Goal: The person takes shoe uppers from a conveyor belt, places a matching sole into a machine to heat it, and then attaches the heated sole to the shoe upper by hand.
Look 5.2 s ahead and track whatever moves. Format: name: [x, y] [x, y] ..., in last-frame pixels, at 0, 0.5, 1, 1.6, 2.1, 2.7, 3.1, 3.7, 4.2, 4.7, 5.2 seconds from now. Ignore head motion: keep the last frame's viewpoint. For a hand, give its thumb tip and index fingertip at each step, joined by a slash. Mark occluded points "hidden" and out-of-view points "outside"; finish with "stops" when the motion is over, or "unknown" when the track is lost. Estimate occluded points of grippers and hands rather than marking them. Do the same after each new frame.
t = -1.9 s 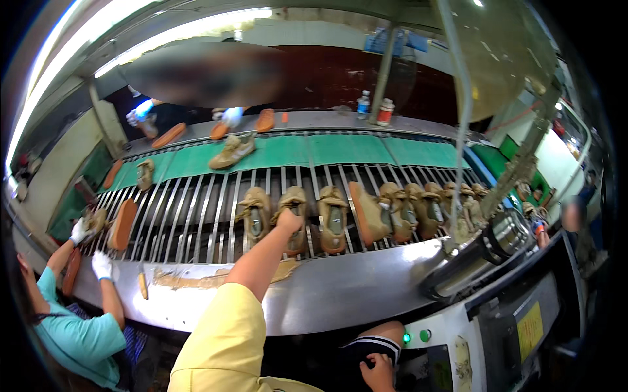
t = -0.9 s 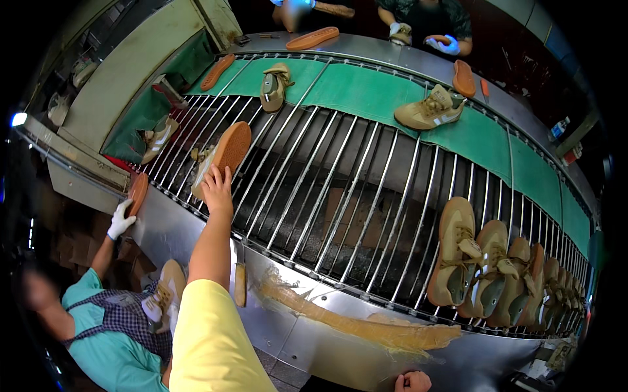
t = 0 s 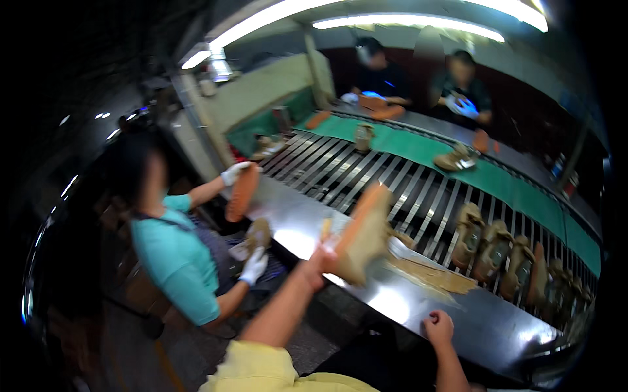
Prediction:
tan sneaker with orange sole: [361, 235] [425, 370] hidden hidden hidden hidden hidden hidden hidden hidden hidden
left hand: [332, 249]/[335, 238] [376, 362]/[408, 365] [447, 391]/[448, 391] [455, 310]/[455, 311] [459, 323]/[453, 322] outside outside [470, 338]/[467, 340] [478, 341]/[474, 342] outside/[513, 387] [459, 269]/[459, 252]
right hand: [426, 319]/[431, 315] [452, 365]/[439, 345] unknown

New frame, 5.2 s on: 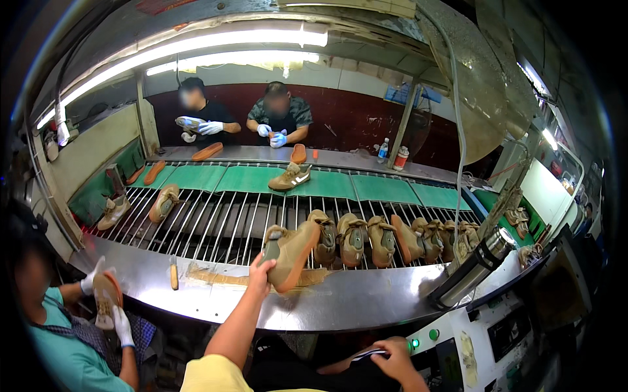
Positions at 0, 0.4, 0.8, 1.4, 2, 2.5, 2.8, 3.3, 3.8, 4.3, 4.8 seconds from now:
tan sneaker with orange sole: [291, 255] [288, 236] [298, 242] stops
tan sneaker with orange sole: [164, 203] [164, 203] [164, 203] [168, 200] [166, 199] [243, 264] [354, 315] [515, 333] [513, 330] stops
left hand: [274, 263]/[269, 249] [299, 252]/[283, 236] [234, 247]/[226, 236] [169, 224]/[153, 207] [158, 203]/[160, 208] [218, 297]/[234, 288] [310, 348]/[330, 334] [361, 318]/[358, 321] [329, 310]/[327, 314] [356, 318]/[358, 315] [381, 324]/[387, 328]
right hand: [373, 358]/[378, 345] [338, 360]/[340, 352] [305, 316]/[308, 301] [306, 323]/[308, 307] [298, 327]/[300, 310] [286, 319]/[293, 302] [375, 331]/[371, 311] [515, 341]/[531, 336] [514, 321]/[527, 326] [512, 366]/[527, 362] unknown

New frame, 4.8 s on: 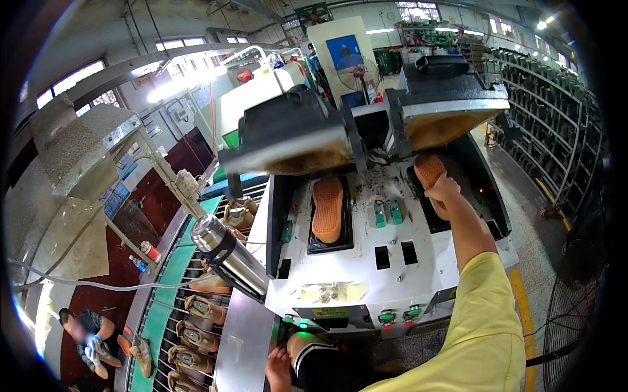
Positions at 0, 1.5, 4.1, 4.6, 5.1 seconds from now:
tan sneaker with orange sole: [434, 184] outside outside stops
left hand: [268, 358]/[277, 350] outside outside stops
right hand: [427, 195]/[447, 171] [342, 351]/[340, 345] unknown

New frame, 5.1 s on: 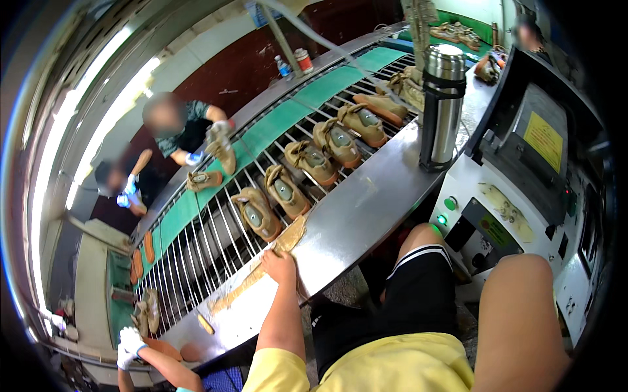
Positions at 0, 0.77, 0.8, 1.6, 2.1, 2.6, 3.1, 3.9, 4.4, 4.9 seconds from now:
tan sneaker with orange sole: hidden hidden hidden [535, 143] [535, 145] [539, 139] [557, 176] [246, 253] [251, 232] [243, 227]
left hand: [282, 253]/[273, 251] [286, 249]/[275, 247] [286, 249]/[275, 247] [282, 247]/[275, 247] [281, 252]/[270, 249] [281, 251]/[272, 249] [296, 253]/[290, 248] [237, 259]/[240, 251] [247, 219]/[244, 215] [252, 231]/[234, 227]
right hand: outside outside outside [500, 187]/[506, 169] [528, 132]/[550, 131] [534, 128]/[559, 133] [566, 194]/[563, 180] [336, 254]/[331, 252] [377, 217]/[379, 207] [379, 202]/[385, 182]

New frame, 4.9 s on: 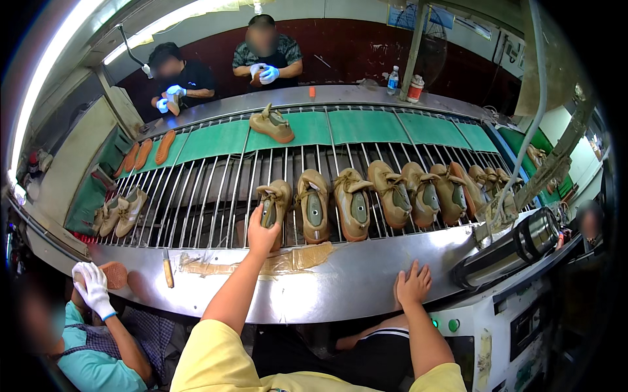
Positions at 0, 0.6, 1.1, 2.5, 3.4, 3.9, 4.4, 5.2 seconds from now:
tan sneaker with orange sole: [271, 213] [273, 205] [297, 200] stops
tan sneaker with orange sole: [272, 124] [272, 124] [272, 124] [254, 153] [451, 367] hidden outside outside
left hand: [277, 222]/[262, 205] [272, 207]/[254, 196] [292, 135]/[264, 138] [233, 158]/[240, 161] [399, 389]/[419, 355] [361, 310]/[365, 307] [287, 262]/[284, 263] [293, 268]/[283, 263]
right hand: [402, 274]/[418, 262] [400, 270]/[415, 259] [409, 282]/[421, 267] [412, 281]/[424, 268] [439, 387]/[472, 360] unknown

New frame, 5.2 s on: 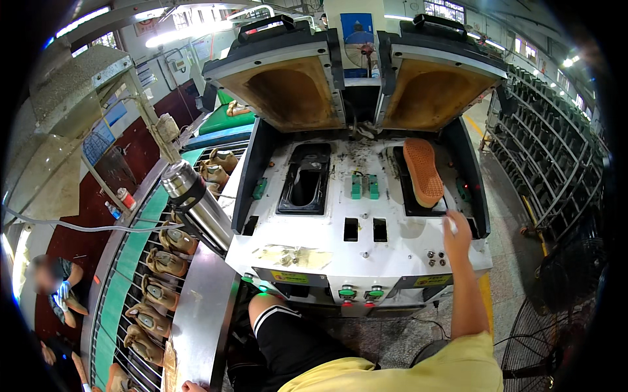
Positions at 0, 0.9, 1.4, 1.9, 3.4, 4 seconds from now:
tan sneaker with orange sole: hidden outside outside outside [279, 214] [309, 170]
left hand: [191, 379]/[188, 383] [330, 308]/[332, 308] [181, 388]/[181, 387] outside [202, 319]/[205, 317] [205, 345]/[208, 345]
right hand: [447, 220]/[450, 213] [391, 306]/[390, 314] [220, 343]/[210, 332] [198, 373]/[186, 363] [296, 212]/[300, 192] [296, 168]/[314, 150]

